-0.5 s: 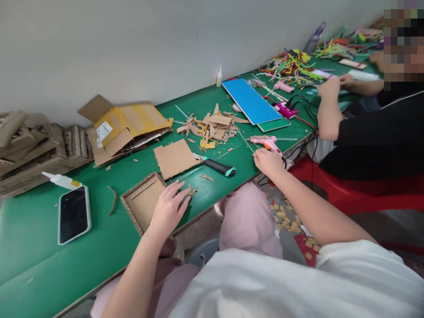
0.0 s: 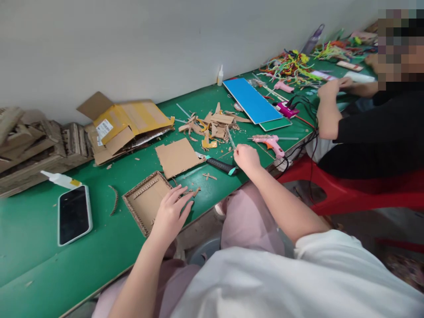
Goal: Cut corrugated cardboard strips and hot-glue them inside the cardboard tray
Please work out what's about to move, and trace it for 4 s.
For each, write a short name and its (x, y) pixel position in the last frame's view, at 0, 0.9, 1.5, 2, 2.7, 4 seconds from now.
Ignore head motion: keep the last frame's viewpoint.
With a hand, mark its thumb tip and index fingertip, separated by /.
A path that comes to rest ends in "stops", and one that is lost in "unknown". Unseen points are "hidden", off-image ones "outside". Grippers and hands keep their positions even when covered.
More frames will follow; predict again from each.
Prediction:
clear plastic ruler: (231, 139) (235, 144) (226, 139) (216, 148) (209, 143) (189, 135)
flat square cardboard sheet: (178, 157) (178, 157) (178, 157) (178, 157) (172, 151) (140, 147)
left hand: (190, 202)/(193, 194) (193, 204)/(198, 197) (192, 203)/(197, 197) (192, 204)/(197, 196) (183, 178)/(177, 167) (155, 180)/(145, 168)
right hand: (237, 151)/(237, 152) (247, 155)/(245, 155) (238, 150)/(236, 151) (229, 151)/(229, 154) (220, 145)/(220, 147) (201, 139)/(203, 141)

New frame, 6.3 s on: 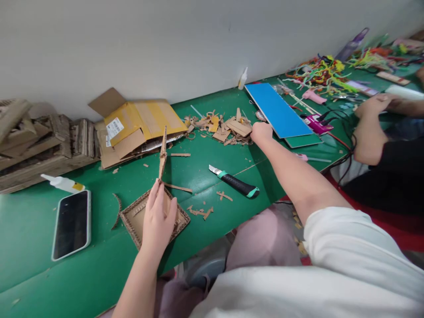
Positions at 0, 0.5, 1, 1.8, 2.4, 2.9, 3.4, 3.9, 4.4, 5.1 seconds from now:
clear plastic ruler: hidden hidden hidden hidden (220, 155) (222, 152) (213, 136) (198, 137) (208, 149) (208, 149)
flat square cardboard sheet: (163, 155) (165, 155) (165, 155) (168, 157) (166, 156) (168, 156) (169, 157) (170, 159) (175, 160) (172, 158)
pink hot glue gun: (301, 158) (301, 158) (301, 158) (301, 158) (301, 158) (301, 158) (301, 158) (301, 158) (297, 162) (273, 147)
pile of cardboard scraps: (226, 128) (223, 127) (221, 127) (216, 126) (213, 127) (213, 127) (212, 123) (215, 122) stops
right hand: (252, 132)/(255, 131) (243, 134)/(248, 131) unknown

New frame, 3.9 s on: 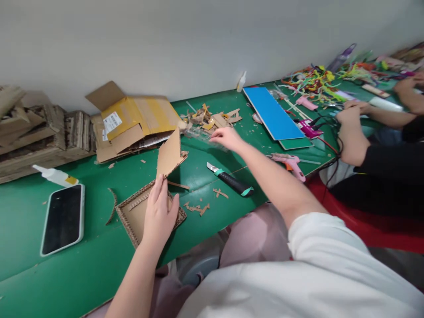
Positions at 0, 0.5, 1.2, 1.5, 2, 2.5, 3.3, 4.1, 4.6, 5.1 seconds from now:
clear plastic ruler: (197, 135) (213, 148) stops
flat square cardboard sheet: (170, 155) (173, 157) (170, 154) (173, 155) (166, 151) (184, 153) (203, 138) (194, 158) (190, 163) (190, 163)
pink hot glue gun: (290, 163) (290, 163) (268, 149) (263, 151) (264, 155) stops
thin corrugated cardboard strip: (115, 206) (115, 206) (115, 206) (115, 206) (115, 206) (115, 206) (115, 206) (126, 197) (124, 203) (121, 200)
left hand: (177, 195)/(170, 177) (179, 195)/(171, 177) (178, 195)/(168, 178) (179, 195)/(170, 179) (175, 195)/(165, 176) (195, 204)/(191, 180) (181, 191)/(172, 172) (131, 211)/(131, 201) (131, 207)/(122, 200) (112, 214)/(117, 204)
right hand: (212, 140)/(212, 138) (292, 167)/(298, 167) (271, 157)/(273, 156) (268, 160)/(271, 157) (233, 174)/(233, 168) (201, 162)/(196, 169) (229, 156)/(226, 168) (218, 161)/(219, 155) (209, 167)/(213, 150) (207, 169)/(206, 158)

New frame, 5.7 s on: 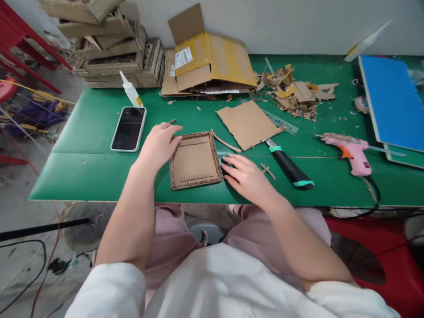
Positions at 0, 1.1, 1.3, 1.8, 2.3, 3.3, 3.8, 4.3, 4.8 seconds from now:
black and teal utility knife: (289, 166) (318, 164) (233, 164) (200, 146) (210, 147) (261, 163) (260, 160) stops
thin corrugated cardboard strip: (170, 123) (161, 126) (161, 126) (161, 126) (161, 126) (162, 124) (161, 126) stops
thin corrugated cardboard strip: (226, 144) (226, 144) (226, 144) (226, 144) (226, 144) (226, 144) (220, 142) (212, 140) (204, 145)
small bunch of cardboard offcuts: (237, 173) (237, 173) (237, 173) (258, 158) (283, 141) (283, 146) stops
left hand: (180, 137)/(181, 128) (239, 167)/(242, 162) (246, 165)/(248, 166) (201, 131)/(210, 137) (216, 138)/(221, 142) (172, 140)/(175, 134) (158, 132)/(160, 128) (179, 132)/(182, 122) (201, 136)/(202, 121)
right hand: (226, 175)/(220, 167) (306, 174)/(309, 164) (245, 179)/(243, 164) (261, 155)/(258, 144) (287, 138)/(277, 130) (268, 176)/(269, 156) (226, 147)/(227, 146) (217, 144)/(216, 148) (206, 162)/(204, 151)

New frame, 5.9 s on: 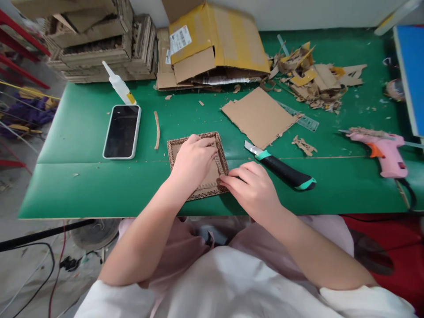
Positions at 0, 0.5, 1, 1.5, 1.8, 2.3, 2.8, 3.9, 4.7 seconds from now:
left hand: (214, 152)/(217, 156) (207, 152)/(215, 153) (207, 157)/(214, 151) (204, 157)/(212, 151) (206, 157)/(215, 149) (209, 161)/(215, 155) stops
right hand: (226, 180)/(221, 179) (225, 181)/(220, 181) (224, 182)/(219, 182) (224, 183)/(219, 183) (225, 182)/(219, 183) (228, 184)/(220, 186) (227, 184)/(220, 187) (229, 180)/(222, 181) (241, 174)/(228, 175)

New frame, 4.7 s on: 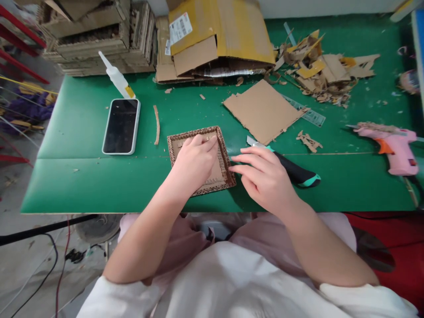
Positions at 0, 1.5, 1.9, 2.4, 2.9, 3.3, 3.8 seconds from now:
left hand: (210, 156)/(218, 145) (212, 154)/(219, 146) (218, 152)/(218, 147) (215, 156)/(218, 147) stops
right hand: (242, 170)/(229, 171) (234, 175)/(227, 182) (232, 175)/(228, 182) (232, 175)/(226, 181) (243, 168)/(232, 175) (234, 173)/(226, 178) (233, 174)/(225, 178)

